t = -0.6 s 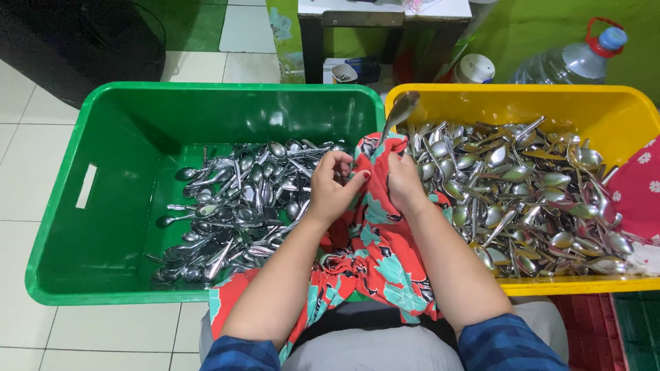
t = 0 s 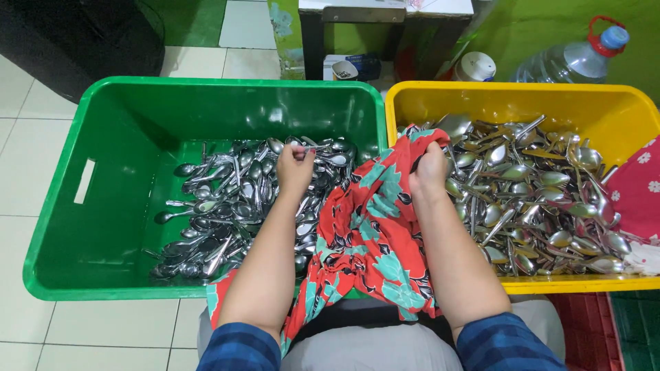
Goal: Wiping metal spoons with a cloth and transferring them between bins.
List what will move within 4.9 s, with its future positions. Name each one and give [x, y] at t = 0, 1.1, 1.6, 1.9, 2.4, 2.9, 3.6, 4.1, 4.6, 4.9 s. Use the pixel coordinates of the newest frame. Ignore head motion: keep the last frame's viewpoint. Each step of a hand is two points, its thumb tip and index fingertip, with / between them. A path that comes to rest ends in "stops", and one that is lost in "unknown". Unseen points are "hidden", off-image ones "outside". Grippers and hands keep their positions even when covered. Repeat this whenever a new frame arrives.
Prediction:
red floral cloth: [369, 232] [367, 227] [366, 230] [371, 234] [381, 239] [380, 235] [382, 233] [377, 236] [384, 232] [384, 236]
metal spoon: hidden hidden [319, 131] [350, 153] [369, 174] [362, 162] [377, 168] [365, 162] [378, 174] [374, 164]
left hand: [313, 153]/[304, 153] [313, 169]/[320, 165] [306, 133]/[311, 125] [335, 162]/[332, 157] [371, 186]/[367, 191] [360, 177]/[358, 180] [373, 180]/[372, 189] [363, 176]/[363, 184] [370, 179]/[368, 189] [366, 175]/[362, 186]
right hand: [422, 138]/[422, 138] [398, 147]/[400, 139] [383, 145]/[386, 139] [360, 153]/[370, 150] [389, 146]/[378, 145] [368, 165]/[368, 149] [395, 131]/[394, 134] [372, 159]/[375, 142] [410, 132]/[409, 142] [404, 139]/[397, 147]

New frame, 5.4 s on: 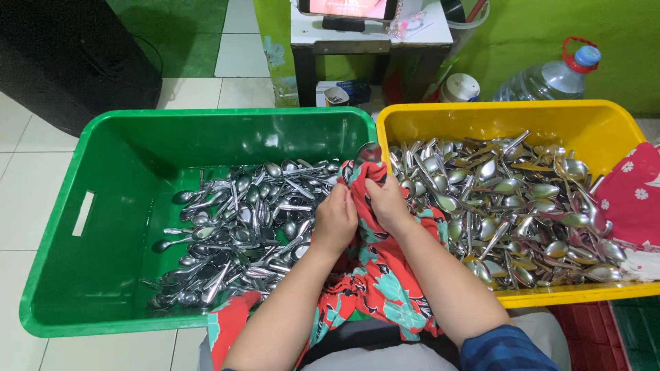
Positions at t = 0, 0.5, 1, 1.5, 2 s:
metal spoon: [361, 165] [364, 169] [385, 169] [403, 155] [393, 151]
left hand: [350, 192]/[351, 199] [356, 193]/[353, 200] [358, 200]/[366, 198] [368, 201]/[365, 199] [358, 194]/[349, 191]
right hand: [365, 183]/[359, 183] [385, 176]/[386, 177] [387, 171]/[391, 169] [384, 175]/[391, 166] [368, 185]/[366, 181]

